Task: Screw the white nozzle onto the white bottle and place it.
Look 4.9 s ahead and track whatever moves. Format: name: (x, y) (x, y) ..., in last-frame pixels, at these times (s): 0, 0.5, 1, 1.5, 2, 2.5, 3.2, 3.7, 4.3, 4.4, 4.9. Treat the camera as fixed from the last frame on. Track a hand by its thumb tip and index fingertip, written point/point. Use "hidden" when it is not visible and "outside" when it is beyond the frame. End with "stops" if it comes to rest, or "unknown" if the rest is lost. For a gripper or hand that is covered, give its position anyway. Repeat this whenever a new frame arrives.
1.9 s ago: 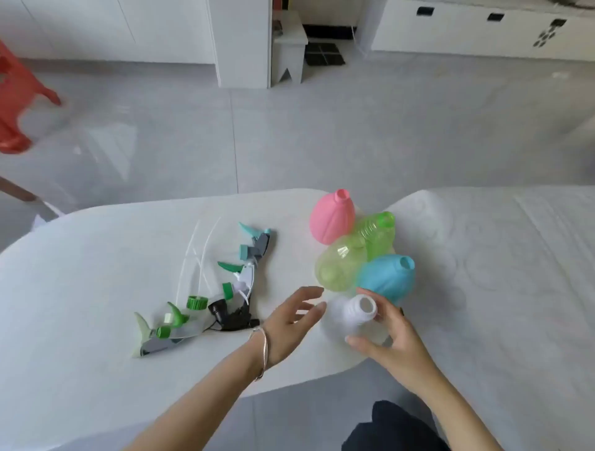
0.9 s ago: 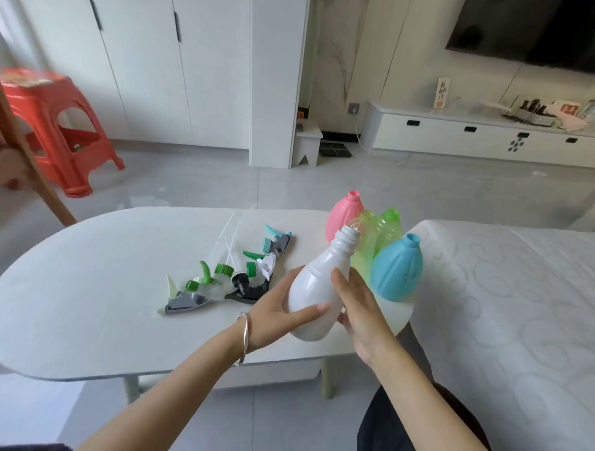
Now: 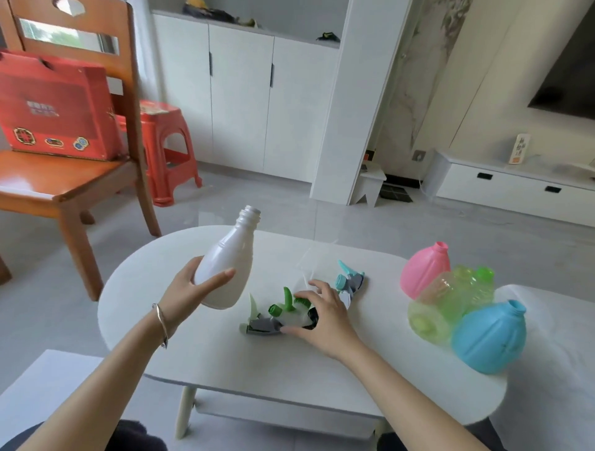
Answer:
white plastic bottle: (228, 263) (238, 255) (240, 263) (244, 267) (281, 268) (291, 268) (301, 264) (299, 269) (298, 269) (297, 269) (294, 263)
white spray nozzle with green collar: (292, 314) (333, 238) (382, 240) (370, 241) (363, 241) (371, 244) (378, 240) (376, 240) stops
left hand: (230, 271)/(225, 261) (240, 263)/(236, 250) (246, 278)/(225, 254) (248, 280)/(232, 254) (265, 256)/(273, 257) (281, 260)/(283, 252) (287, 268)/(284, 244) (272, 247)/(291, 265) (276, 253)/(290, 266) (277, 253)/(288, 267) (277, 257)/(280, 254)
right hand: (280, 328)/(293, 296) (337, 237)/(324, 229) (388, 232)/(368, 225) (359, 239)/(350, 237) (340, 255)/(337, 242) (349, 255)/(346, 248) (361, 245)/(357, 246) (359, 248)/(355, 247) (354, 244)/(345, 240) (352, 247)/(344, 244) (353, 240)/(348, 239)

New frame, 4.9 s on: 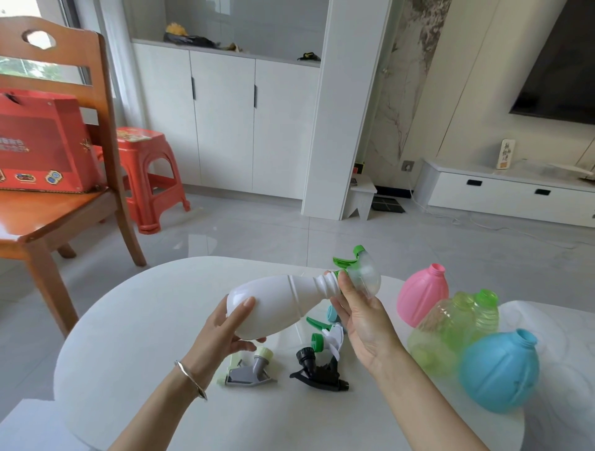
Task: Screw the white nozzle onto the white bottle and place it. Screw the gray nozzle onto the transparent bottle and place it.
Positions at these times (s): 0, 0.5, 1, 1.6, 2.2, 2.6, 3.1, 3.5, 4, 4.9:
white plastic bottle: (275, 304) (215, 293) (142, 251) (137, 270) (141, 270) (137, 267) stops
white spray nozzle with green collar: (361, 272) (283, 233) (163, 174) (130, 210) (136, 209) (122, 208) stops
transparent yellowish bottle: (443, 333) (443, 333) (443, 333) (443, 333) (443, 333) (443, 333) (443, 333) (443, 333) (451, 337) (326, 311)
left hand: (253, 301)/(261, 292) (183, 292)/(200, 286) (145, 278)/(130, 231) (133, 285)/(128, 254) (134, 285)/(128, 251) (117, 303)/(100, 278) (257, 297)/(250, 272) (413, 331)/(393, 291) (449, 356)/(423, 310) (320, 332)/(305, 291)
right hand: (339, 275)/(333, 274) (234, 276)/(238, 262) (133, 228)/(142, 213) (121, 256)/(132, 241) (125, 256)/(138, 238) (157, 251)/(182, 223) (355, 266)/(372, 234) (463, 309)/(486, 274) (440, 315)/(452, 294) (357, 294)/(358, 289)

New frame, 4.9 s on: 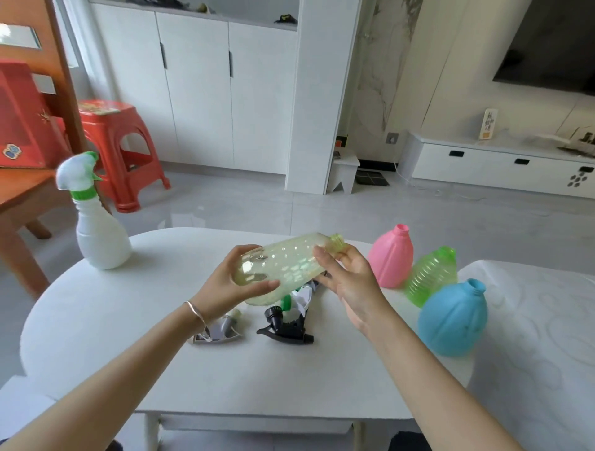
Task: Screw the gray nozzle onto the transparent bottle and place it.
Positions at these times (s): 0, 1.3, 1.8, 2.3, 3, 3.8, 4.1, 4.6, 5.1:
transparent yellowish bottle: (284, 268) (145, 275) (164, 266) (163, 261) (195, 268) (222, 274) (229, 270) stops
gray spray nozzle with pale green trigger: (219, 331) (216, 334) (317, 215) (341, 220) (302, 233) (302, 236) (306, 236) (307, 239) (309, 243)
left hand: (278, 287)/(266, 251) (120, 282)/(124, 262) (144, 272)/(149, 254) (150, 265)/(148, 254) (174, 274)/(182, 257) (197, 263)/(214, 263) (193, 245)/(210, 250) (196, 255)/(206, 249) (207, 273)/(204, 241)
right hand: (314, 251)/(319, 248) (211, 342)/(212, 324) (317, 216)/(303, 214) (347, 215)/(329, 215) (299, 236)/(285, 233) (279, 261)/(279, 247) (280, 251)/(280, 247) (284, 252)/(283, 248) (285, 252)/(285, 252)

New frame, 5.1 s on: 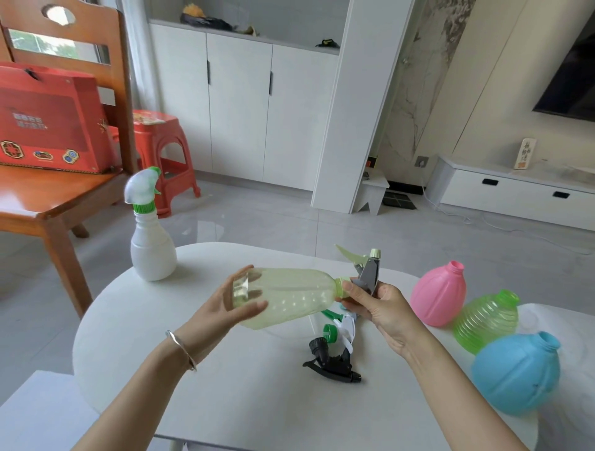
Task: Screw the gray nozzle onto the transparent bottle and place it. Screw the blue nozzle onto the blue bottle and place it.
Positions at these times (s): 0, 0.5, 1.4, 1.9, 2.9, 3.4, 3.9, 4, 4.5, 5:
white spray nozzle with green collar: (142, 189) (142, 189) (142, 189) (142, 189) (142, 189) (155, 190) (161, 190) (161, 189) (149, 188) (149, 188)
transparent yellowish bottle: (286, 296) (283, 303) (277, 292) (273, 286) (197, 249) stops
gray spray nozzle with pale green trigger: (365, 275) (360, 280) (357, 260) (351, 238) (223, 178) (208, 197) (208, 197) (209, 197) (194, 194) (194, 194)
left hand: (269, 302)/(260, 265) (258, 287)/(256, 271) (248, 275)/(259, 270) (246, 279)/(254, 272) (145, 250)/(133, 238) (156, 253)/(140, 233) (161, 253)/(152, 232) (162, 253)/(152, 231) (157, 261)/(138, 237) (223, 287)/(203, 252)
right hand: (345, 285)/(341, 283) (336, 291)/(335, 292) (333, 271)/(332, 272) (328, 257)/(322, 252) (191, 260)/(210, 227) (190, 264)/(207, 234) (186, 266)/(203, 234) (187, 266)/(204, 233) (187, 259)/(206, 224) (296, 280)/(313, 224)

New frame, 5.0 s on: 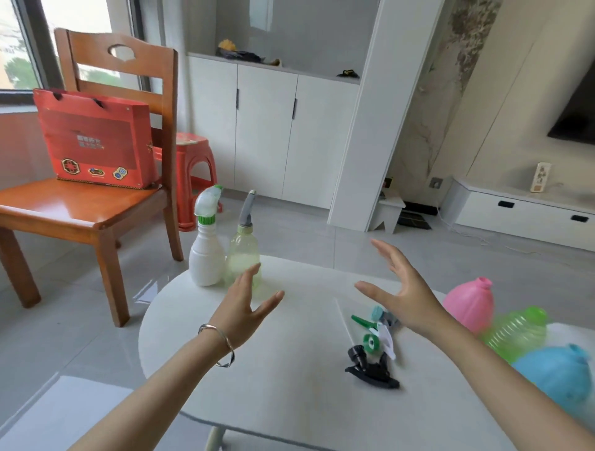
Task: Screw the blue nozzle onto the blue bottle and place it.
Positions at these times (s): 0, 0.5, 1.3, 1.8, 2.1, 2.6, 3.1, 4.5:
blue plastic bottle: (556, 377) (556, 377) (560, 388) (500, 346) (417, 311) (329, 284) (318, 270) (315, 283)
blue and gray spray nozzle: (386, 317) (386, 317) (386, 317) (386, 317) (386, 317) (386, 317) (389, 318) (435, 301)
left hand: (281, 293)/(259, 261) (447, 338)/(422, 307) (509, 398)/(475, 356) (496, 368)/(460, 332) (413, 324)/(395, 309) (325, 286)/(318, 276) (306, 268)/(310, 258) (308, 285)/(304, 272)
right hand: (356, 286)/(367, 239) (549, 336)/(594, 292) (536, 395)/(567, 367) (503, 356)/(497, 328) (444, 323)/(420, 311) (396, 302)/(412, 309) (380, 319)/(397, 311) (429, 296)/(426, 292)

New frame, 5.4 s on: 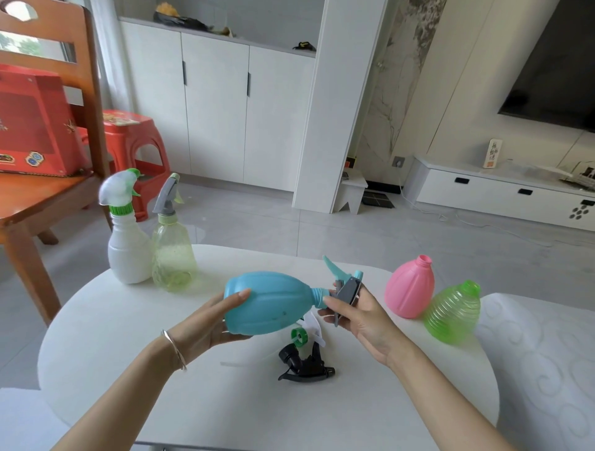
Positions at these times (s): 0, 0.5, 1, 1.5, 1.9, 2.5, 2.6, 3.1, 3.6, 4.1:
blue plastic bottle: (269, 302) (282, 303) (287, 311) (291, 307) (291, 316) (293, 311) (292, 310) (279, 300) (212, 280) (88, 282)
blue and gray spray nozzle: (344, 291) (349, 276) (348, 275) (348, 273) (344, 271) (346, 260) (345, 259) (336, 245) (250, 208) (105, 205)
left hand: (250, 295)/(259, 290) (263, 307)/(268, 295) (262, 288)/(280, 299) (264, 292)/(275, 292) (267, 294)/(282, 301) (275, 302)/(290, 300) (275, 301)/(288, 298) (262, 296)/(278, 285) (187, 285)/(196, 255) (46, 288)/(69, 259)
right hand: (324, 299)/(327, 285) (332, 292)/(330, 281) (332, 288)/(328, 282) (337, 283)/(330, 278) (334, 280)/(325, 277) (336, 274)/(324, 269) (335, 273)/(323, 268) (320, 267)/(306, 265) (205, 299)/(224, 263) (78, 304)/(114, 256)

